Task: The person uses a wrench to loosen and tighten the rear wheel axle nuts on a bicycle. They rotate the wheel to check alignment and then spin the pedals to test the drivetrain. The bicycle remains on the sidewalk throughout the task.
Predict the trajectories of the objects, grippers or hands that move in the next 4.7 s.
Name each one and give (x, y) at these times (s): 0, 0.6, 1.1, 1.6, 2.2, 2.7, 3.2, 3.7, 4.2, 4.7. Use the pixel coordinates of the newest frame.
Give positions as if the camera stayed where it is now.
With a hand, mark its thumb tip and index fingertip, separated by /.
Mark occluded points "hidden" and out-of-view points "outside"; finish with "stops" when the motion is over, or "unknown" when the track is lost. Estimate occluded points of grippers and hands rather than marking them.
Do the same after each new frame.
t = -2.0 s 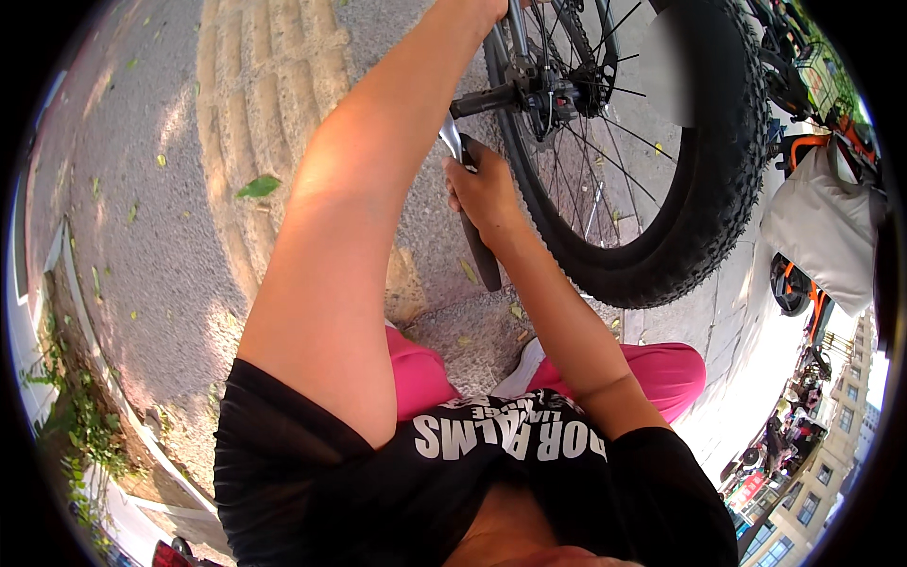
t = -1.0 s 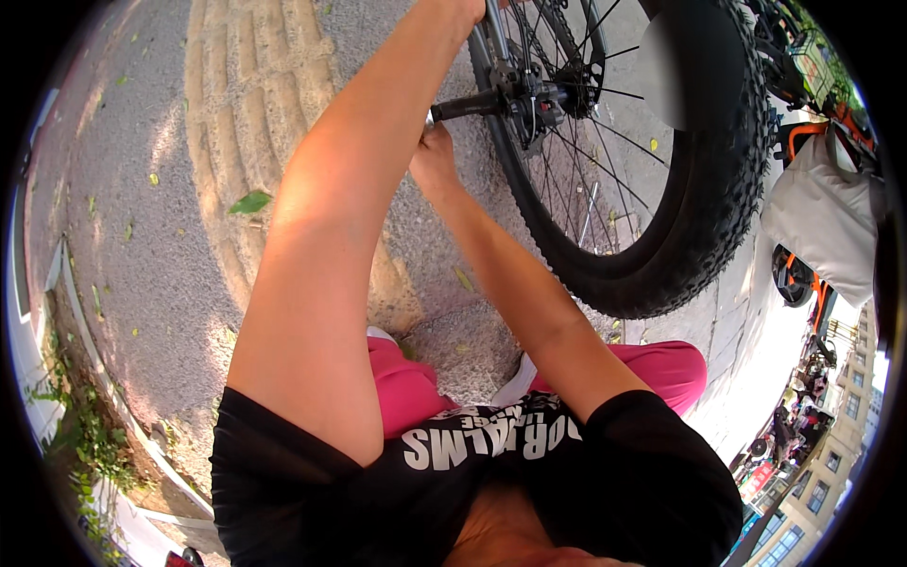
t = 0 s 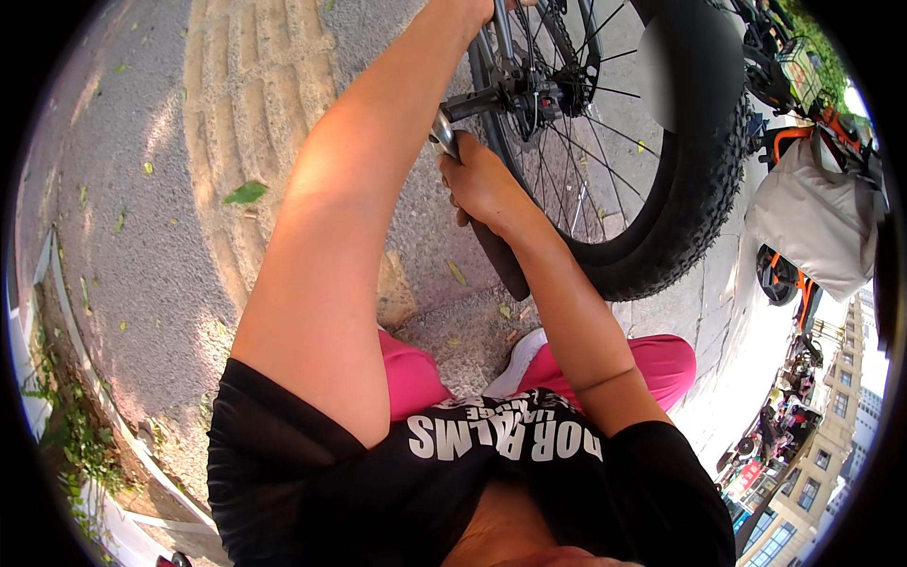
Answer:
ratchet wrench with black grip: (465, 177) (479, 195) (458, 186) (451, 187) (430, 144) (433, 125) (432, 187) (443, 201) (448, 197) (444, 192)
right hand: (442, 159)/(446, 154) (440, 156)/(452, 159) (426, 133)/(429, 147) (437, 207)/(449, 175) (416, 163)/(422, 170) (410, 126)/(413, 130) (418, 196)/(424, 208) (424, 170)/(424, 177) (424, 173)/(429, 174) (433, 227)/(448, 198)

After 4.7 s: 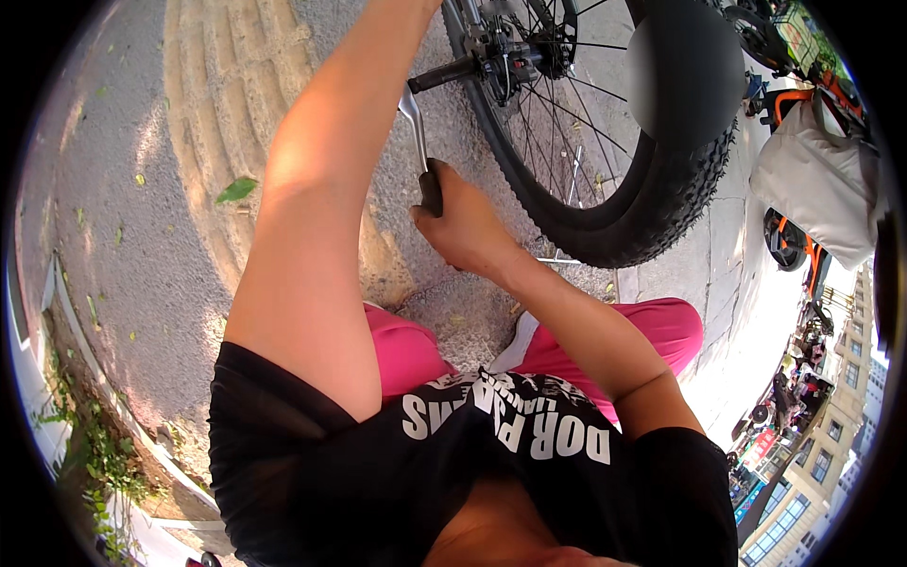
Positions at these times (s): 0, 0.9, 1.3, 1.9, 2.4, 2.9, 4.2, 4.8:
ratchet wrench with black grip: (425, 167) (409, 121) (405, 126) (441, 171) (437, 167) (430, 164) (419, 149) (426, 267)
right hand: (417, 203)/(431, 173) (400, 131)/(408, 123) (391, 132)/(397, 132) (409, 132)/(411, 137) (414, 136)/(419, 147) (427, 207)/(443, 190) (417, 181)/(426, 168) (438, 283)/(438, 262)

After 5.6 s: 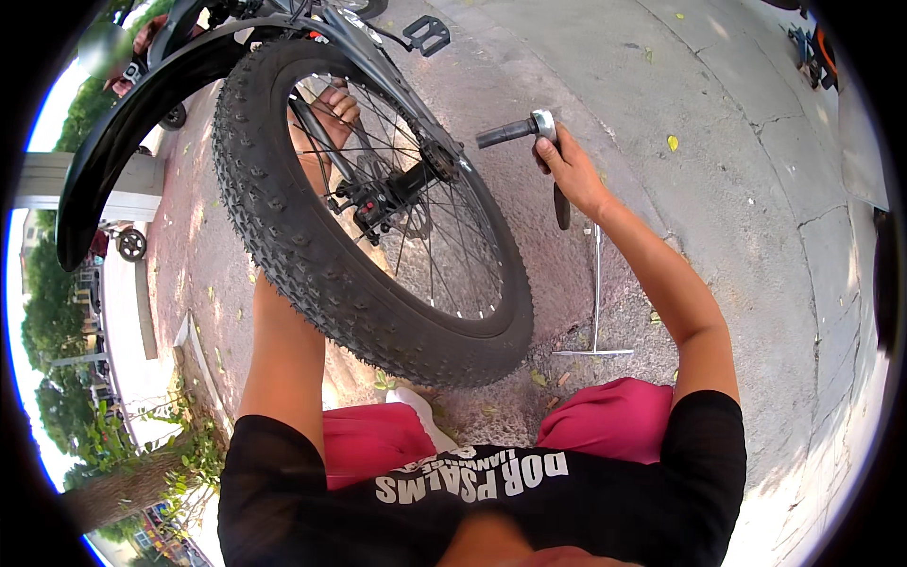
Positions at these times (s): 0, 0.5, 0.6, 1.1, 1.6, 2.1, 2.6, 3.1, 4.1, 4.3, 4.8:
ratchet wrench with black grip: (547, 147) (521, 130) (530, 147) (558, 182) (493, 70) (511, 109) (541, 153) (560, 147) (562, 159) (555, 160) (560, 170)
left hand: (292, 89)/(339, 80) (279, 88)/(339, 82) (276, 91)/(337, 84) (326, 87)/(337, 79) (330, 90)/(341, 81) (304, 89)/(346, 79) (325, 91)/(337, 84) (341, 86)/(354, 76) stops
right hand: (537, 142)/(539, 140) (513, 131)/(512, 110) (510, 135)/(519, 123) (575, 230)/(576, 201) (447, 27)/outside (470, 76)/(475, 82) (562, 154)/(550, 183) (567, 165)/(560, 179) (571, 182)/(581, 205) (572, 182)/(584, 210) (575, 186)/(573, 213)

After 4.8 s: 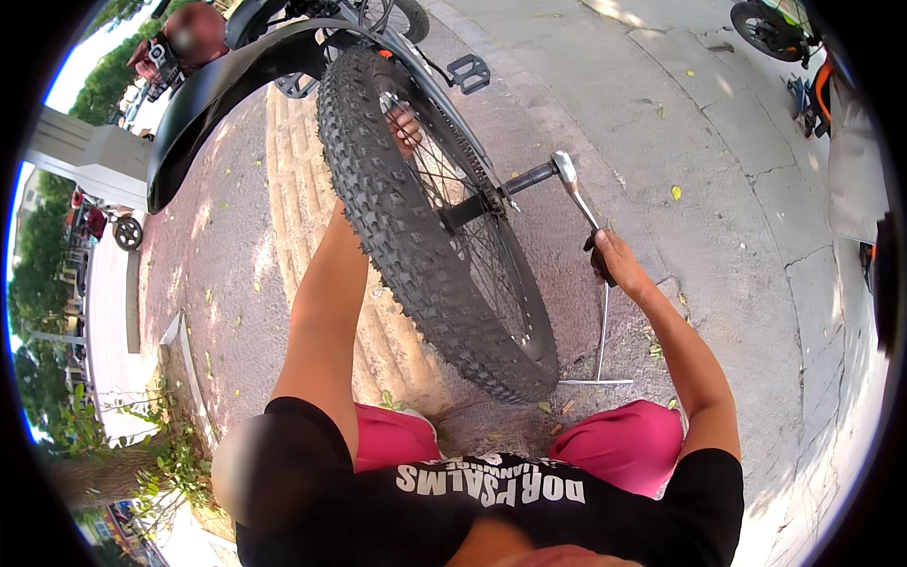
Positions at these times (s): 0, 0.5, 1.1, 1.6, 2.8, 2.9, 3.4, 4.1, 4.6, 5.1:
ratchet wrench with black grip: (585, 213) (583, 216) (580, 216) (585, 213) (590, 218) (591, 216) (593, 206) (597, 229) (628, 177) (628, 177)
gray fat-tire bicycle: (432, 196) (432, 196) (427, 176) (424, 186) (430, 209) (430, 209) (432, 167) (427, 144) (425, 136) (424, 131)
left hand: (390, 109)/(402, 101) (329, 207)/(315, 173) (419, 264)/(410, 230) (457, 282)/(431, 261) (487, 326)/(463, 305) (492, 330)/(468, 310) (460, 328)/(453, 298) (447, 321)/(446, 278) stops
right hand: (598, 227)/(592, 252) (595, 235)/(592, 260) (589, 237)/(590, 261) (596, 233)/(601, 268) (606, 243)/(610, 283) (606, 243)/(610, 285) (592, 254)/(603, 266) (566, 287)/(572, 294) (526, 204)/(521, 224) (460, 123)/(456, 150)

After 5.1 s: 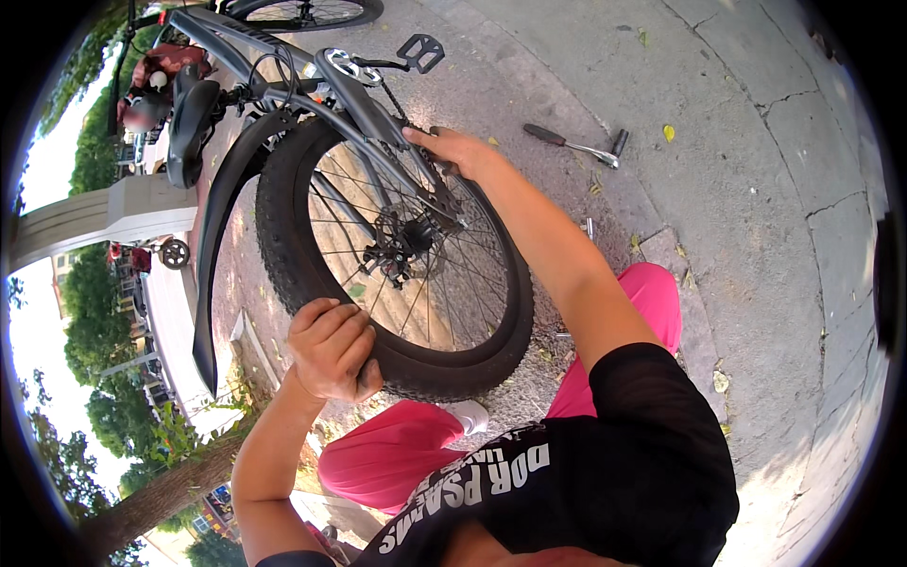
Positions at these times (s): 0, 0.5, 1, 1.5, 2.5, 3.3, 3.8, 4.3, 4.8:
silver T-handle socket wrench: (590, 232) (590, 232) (590, 232) (590, 291) (589, 197) stops
gray fat-tire bicycle: (361, 170) (356, 166) (378, 204) (381, 212) (363, 160) stops
left hand: (375, 358)/(367, 330) (375, 356)/(370, 330) (377, 358)/(369, 324) (374, 367)/(363, 335) (313, 305)/(307, 292) (394, 313)/(389, 297) (404, 381)/(392, 368) (240, 352)/(245, 337) (166, 193)/(175, 181)
right hand: (403, 132)/(417, 145) (391, 159)/(419, 132) (458, 156)/(470, 151) (598, 244)/(607, 226) (470, 95)/(476, 95) (479, 53)/(483, 55) (608, 537)/(612, 539) (513, 540)/(522, 537) (225, 300)/(239, 297)

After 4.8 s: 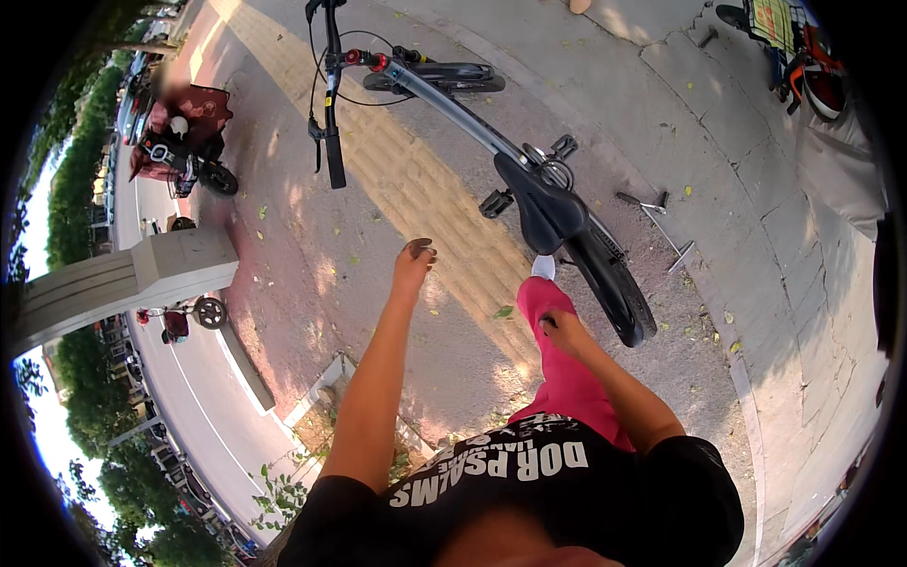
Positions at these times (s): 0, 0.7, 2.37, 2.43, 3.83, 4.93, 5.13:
gray fat-tire bicycle: (510, 163) (504, 162) (550, 174) (549, 169) (549, 153) (544, 156) (547, 147)
left hand: (428, 253)/(429, 242) (450, 107)/(437, 99) (509, 153)/(511, 150) (510, 153)/(511, 149) (469, 114)/(485, 110) (474, 111)/(492, 103) (478, 114)/(495, 103)
right hand: (543, 323)/(544, 320) (516, 267)/(515, 269) (493, 196)/(494, 189) (492, 193)/(493, 187) (546, 223)/(546, 221) (524, 214)/(520, 208) (473, 160)/(475, 159)

